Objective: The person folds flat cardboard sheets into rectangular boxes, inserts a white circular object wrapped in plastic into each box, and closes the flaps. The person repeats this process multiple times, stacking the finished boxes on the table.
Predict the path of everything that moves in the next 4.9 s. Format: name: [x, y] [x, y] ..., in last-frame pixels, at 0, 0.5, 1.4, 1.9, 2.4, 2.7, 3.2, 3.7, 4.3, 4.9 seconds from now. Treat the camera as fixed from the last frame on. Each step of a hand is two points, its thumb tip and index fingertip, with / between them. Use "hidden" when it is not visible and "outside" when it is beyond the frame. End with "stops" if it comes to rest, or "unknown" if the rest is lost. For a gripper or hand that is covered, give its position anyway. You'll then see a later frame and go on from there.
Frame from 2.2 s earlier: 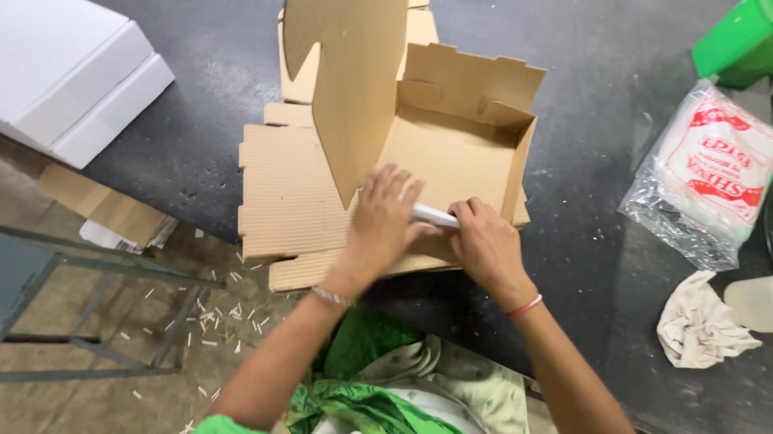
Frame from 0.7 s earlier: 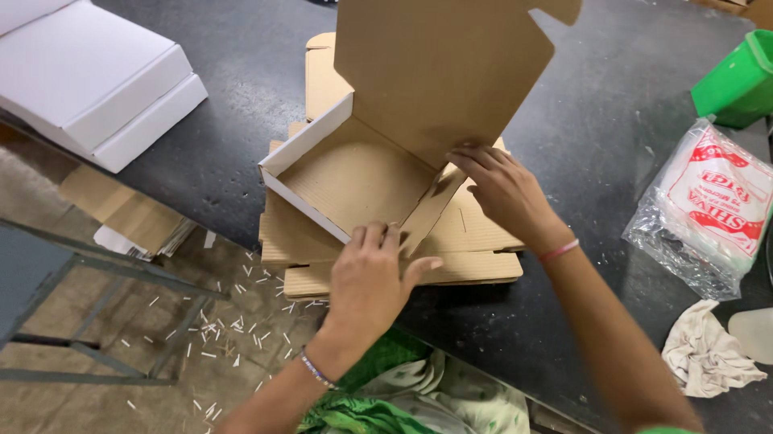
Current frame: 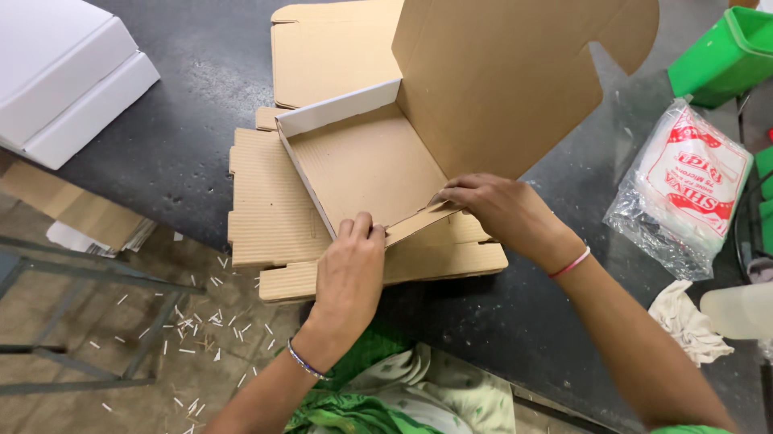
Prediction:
white and brown cardboard box: [374, 159] [370, 158] [376, 155] [289, 98] outside outside stops
white and brown cardboard box: [278, 193] [278, 193] [278, 193] [278, 193] [278, 193] [373, 171] [368, 172] [370, 165] [370, 170] [387, 177]
left hand: [373, 252]/[378, 239] [374, 211]/[362, 191] [414, 211]/[390, 216] [308, 179]/[306, 172] [22, 38]/outside [250, 234]/[217, 213] [238, 249]/[210, 228] [323, 239]/[306, 216] [315, 149]/[290, 143] [314, 145]/[307, 131]
right hand: [469, 206]/[439, 195] [452, 186]/[428, 176] [414, 213]/[423, 196] [404, 237]/[406, 207] [454, 234]/[468, 207] [497, 218]/[521, 197] [522, 214]/[524, 191] [469, 221]/[470, 200] [449, 144]/[437, 144] [451, 151]/[453, 139]

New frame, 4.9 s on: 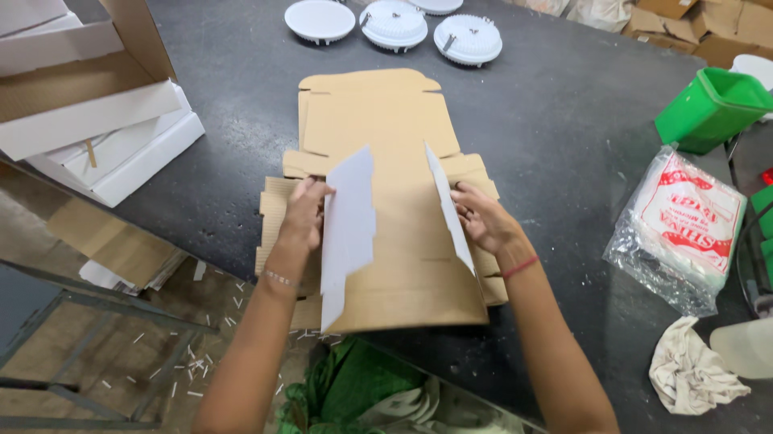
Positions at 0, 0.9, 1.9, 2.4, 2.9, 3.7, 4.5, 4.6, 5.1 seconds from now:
left hand: [331, 189]/[326, 177] [361, 201]/[361, 187] [292, 154]/[310, 155] [371, 365]/[352, 327] [360, 322]/[365, 286] [306, 136]/[335, 150] [332, 169]/[312, 162] [334, 177]/[316, 169] [358, 203]/[324, 190]
right hand: [456, 195]/[459, 185] [417, 200]/[424, 184] [501, 150]/[462, 159] [469, 348]/[474, 324] [421, 358]/[417, 320] [440, 283]/[427, 275] [423, 293]/[403, 282] [413, 302]/[378, 288] [398, 315]/[389, 308]

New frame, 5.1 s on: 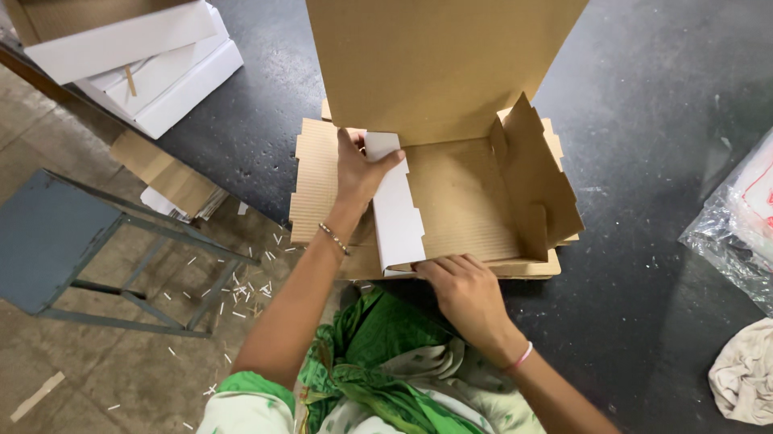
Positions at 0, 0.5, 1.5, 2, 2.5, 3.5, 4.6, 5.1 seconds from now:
white and brown cardboard box: [453, 181] [455, 185] [481, 158] [436, 147] [411, 154] [428, 154] stops
left hand: [400, 152]/[365, 136] [378, 160]/[357, 143] [454, 224]/[440, 213] [353, 137]/[360, 104] [446, 235]/[449, 221] [442, 249]/[436, 235] [433, 216]/[432, 199] [458, 211]/[442, 212]
right hand: [432, 277]/[423, 268] [404, 274]/[421, 234] [456, 231]/[485, 229] [536, 217]/[542, 195] [515, 197]/[505, 195] [542, 220]/[493, 197] [506, 174]/[485, 160] [484, 212]/[486, 195]

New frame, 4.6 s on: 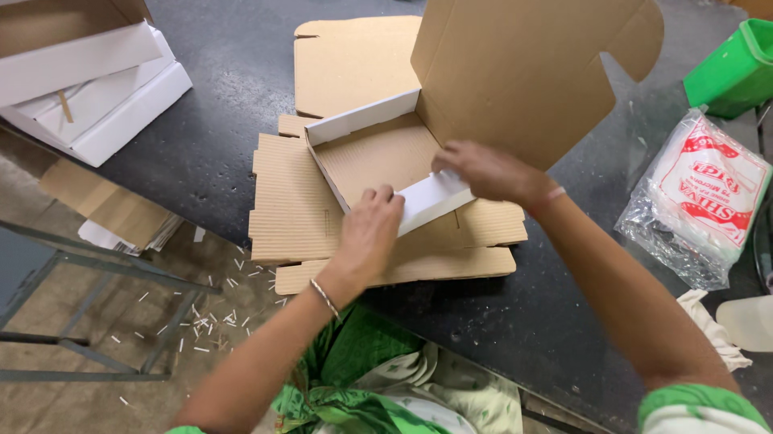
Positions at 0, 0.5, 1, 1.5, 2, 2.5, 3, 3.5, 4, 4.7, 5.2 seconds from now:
white and brown cardboard box: [386, 159] [387, 161] [368, 160] outside [11, 2] stops
white and brown cardboard box: [292, 199] [292, 199] [292, 199] [292, 199] [292, 199] [292, 199] [375, 181] [376, 185] [389, 174] [392, 178] [393, 193]
left hand: [397, 224]/[394, 207] [421, 218]/[406, 219] [369, 240]/[376, 227] [80, 140]/[50, 102] [213, 176]/[167, 152] [276, 249]/[243, 229] [245, 242]/[230, 224] [255, 254]/[245, 233] [369, 249]/[348, 210] [319, 126]/[327, 147] [344, 159]/[332, 132]
right hand: [461, 179]/[442, 168] [445, 216]/[445, 201] [433, 215]/[437, 187] [421, 260]/[414, 236] [506, 225]/[527, 201] [496, 227]/[519, 202] [373, 338]/[367, 282] [531, 237]/[521, 216] [423, 242]/[436, 202] [457, 148]/[457, 143] [451, 182]/[469, 156]

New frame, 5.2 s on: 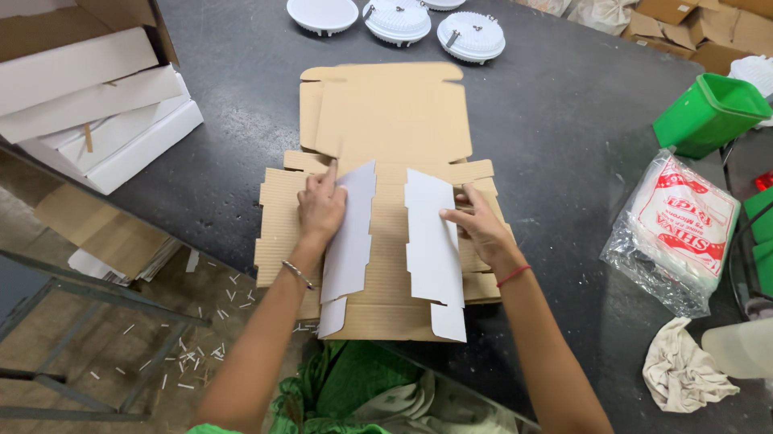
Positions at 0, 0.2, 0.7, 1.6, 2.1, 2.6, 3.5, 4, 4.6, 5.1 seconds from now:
white and brown cardboard box: [389, 223] [393, 220] [384, 223] [392, 220] [390, 222] [399, 212] [400, 221] [401, 229] [410, 228] [410, 230]
left hand: [343, 191]/[332, 166] [355, 201]/[357, 177] [362, 162]/[354, 167] [318, 336]/[311, 302] [355, 333]/[370, 292] [355, 293]/[334, 248] [319, 158]/[339, 174] [308, 163]/[324, 184] [297, 169]/[315, 190] [303, 168]/[320, 188]
right hand: [444, 213]/[461, 189] [428, 211]/[445, 186] [418, 184]/[430, 184] [506, 326]/[497, 305] [414, 362]/[419, 318] [448, 293]/[439, 284] [449, 295]/[441, 283] [447, 280]/[435, 261] [472, 163]/[475, 160] [450, 182]/[446, 175]

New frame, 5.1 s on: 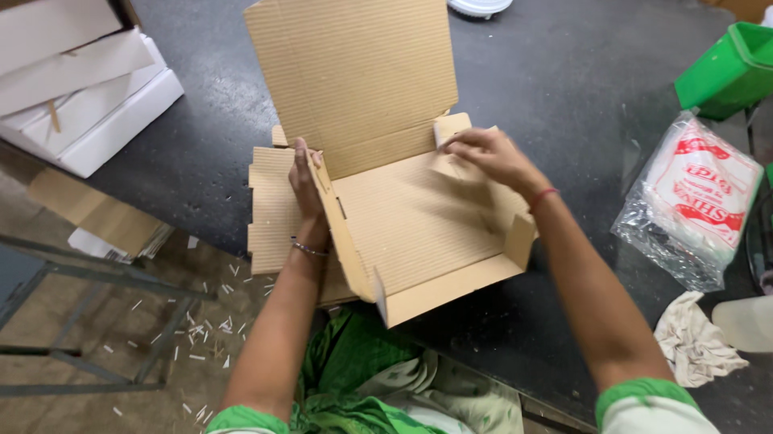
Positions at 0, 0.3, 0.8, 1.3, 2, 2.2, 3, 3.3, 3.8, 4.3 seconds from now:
white and brown cardboard box: [411, 205] [411, 204] [411, 196] [411, 195] [419, 194] [419, 194] [435, 170] [432, 176] [379, 210] [382, 170]
left hand: [294, 142]/[314, 163] [302, 141]/[322, 165] [313, 140]/[317, 138] [347, 181]/[322, 157] [354, 180]/[330, 159] [349, 181]/[311, 161] [429, 230]/[407, 222] [377, 216]/[386, 213] [404, 273]/[394, 251] [354, 233]/[364, 223]
right hand: [453, 154]/[448, 146] [448, 325]/[435, 284] [415, 281]/[393, 250] [421, 279]/[376, 263] [394, 292]/[415, 248] [381, 288]/[393, 244] [431, 237]/[447, 232] [413, 262]/[431, 243] [505, 268]/[479, 234] [480, 282]/[472, 258]

